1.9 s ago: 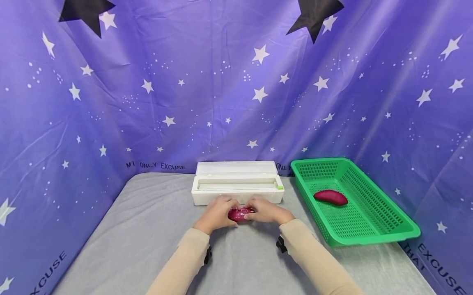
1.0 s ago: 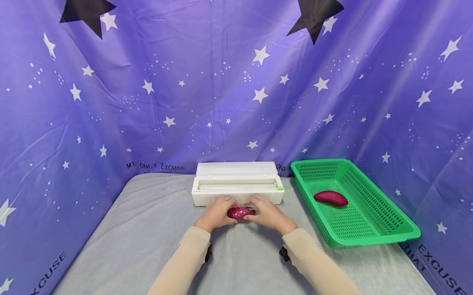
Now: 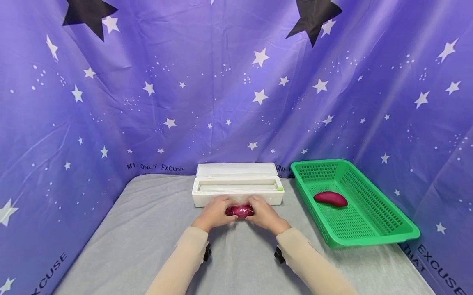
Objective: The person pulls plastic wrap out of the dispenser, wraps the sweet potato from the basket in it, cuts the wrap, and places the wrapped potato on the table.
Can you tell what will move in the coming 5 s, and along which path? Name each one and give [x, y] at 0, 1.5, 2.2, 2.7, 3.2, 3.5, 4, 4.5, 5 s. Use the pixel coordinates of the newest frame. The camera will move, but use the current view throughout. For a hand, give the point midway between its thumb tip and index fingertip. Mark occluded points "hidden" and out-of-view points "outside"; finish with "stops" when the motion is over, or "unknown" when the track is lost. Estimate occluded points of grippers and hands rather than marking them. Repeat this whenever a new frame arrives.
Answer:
small green slide cutter: [280, 189] [280, 189] [280, 189] [280, 189] [280, 190] [280, 190] [278, 190] [274, 190] [269, 189]
left hand: [241, 211] [202, 188] stops
right hand: [249, 214] [247, 213] [262, 190] [278, 186] [279, 190] [279, 190] [279, 191] [277, 192] [274, 191]

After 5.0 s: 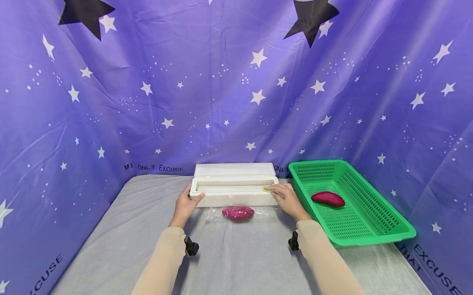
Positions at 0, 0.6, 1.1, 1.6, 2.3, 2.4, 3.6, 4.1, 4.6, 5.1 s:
small green slide cutter: [267, 189] [263, 189] [262, 190] [261, 190] [254, 189] [253, 189] [250, 190] [244, 190] stops
right hand: [272, 191] [270, 192] [264, 191] [264, 192] [260, 192] [259, 191] [252, 192] [249, 192] [245, 192] [244, 191]

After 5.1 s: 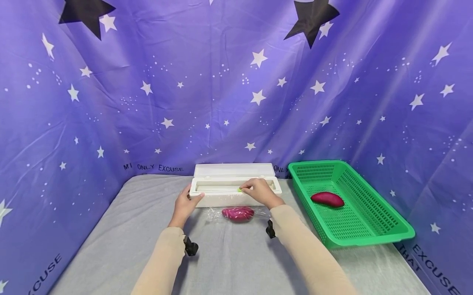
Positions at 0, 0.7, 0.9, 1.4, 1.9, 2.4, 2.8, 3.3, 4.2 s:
small green slide cutter: [240, 189] [236, 190] [234, 190] [231, 191] [226, 191] [221, 191] [217, 191] [212, 191] [202, 191]
right hand: [244, 191] [239, 193] [238, 192] [235, 191] [230, 191] [225, 191] [220, 192] [215, 192] [205, 192]

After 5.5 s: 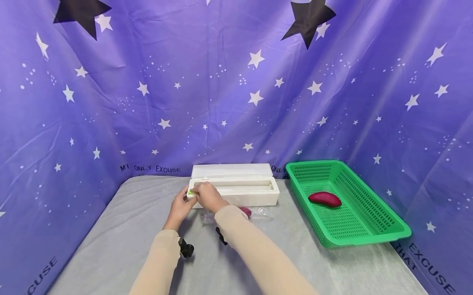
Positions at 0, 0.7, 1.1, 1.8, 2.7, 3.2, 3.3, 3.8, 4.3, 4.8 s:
purple sweet potato in plastic wrap: [245, 211] [245, 211] [245, 211] [245, 211] [237, 215] [238, 219] [238, 221] [241, 226] [242, 230] [242, 225]
left hand: [195, 191] [196, 190] [197, 189] [222, 204] [232, 218] [233, 223] [234, 225] [234, 231] [233, 234] [231, 228]
right hand: [196, 192] [205, 188] [217, 190] [235, 203] [246, 217] [248, 221] [248, 223] [250, 231] [252, 231] [253, 226]

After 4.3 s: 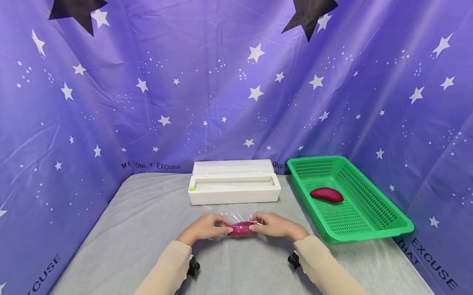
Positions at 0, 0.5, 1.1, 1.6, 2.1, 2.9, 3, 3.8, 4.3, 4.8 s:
purple sweet potato in plastic wrap: [241, 229] [241, 224] [242, 221] [243, 219] [241, 218] [240, 215] [239, 216] [242, 221] [244, 219] [246, 221]
left hand: [234, 231] [232, 224] [240, 220] [238, 219] [236, 217] [233, 212] [234, 212] [237, 221] [241, 220] [246, 223]
right hand: [253, 228] [255, 223] [255, 218] [252, 213] [246, 222] [247, 217] [247, 216] [248, 219] [249, 216] [252, 219]

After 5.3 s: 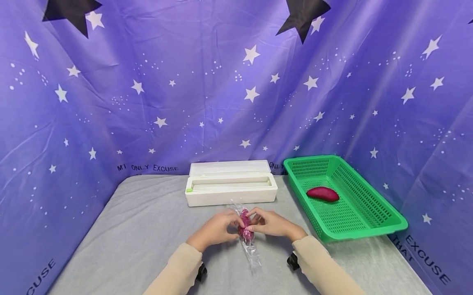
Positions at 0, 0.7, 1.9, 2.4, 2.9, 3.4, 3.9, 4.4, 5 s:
left hand: [244, 234] [250, 247] [249, 234] [249, 236] [247, 226] [246, 224] [247, 222] [248, 219] [245, 218]
right hand: [250, 225] [249, 226] [249, 231] [249, 229] [249, 227] [249, 222] [248, 221] [249, 218] [249, 214]

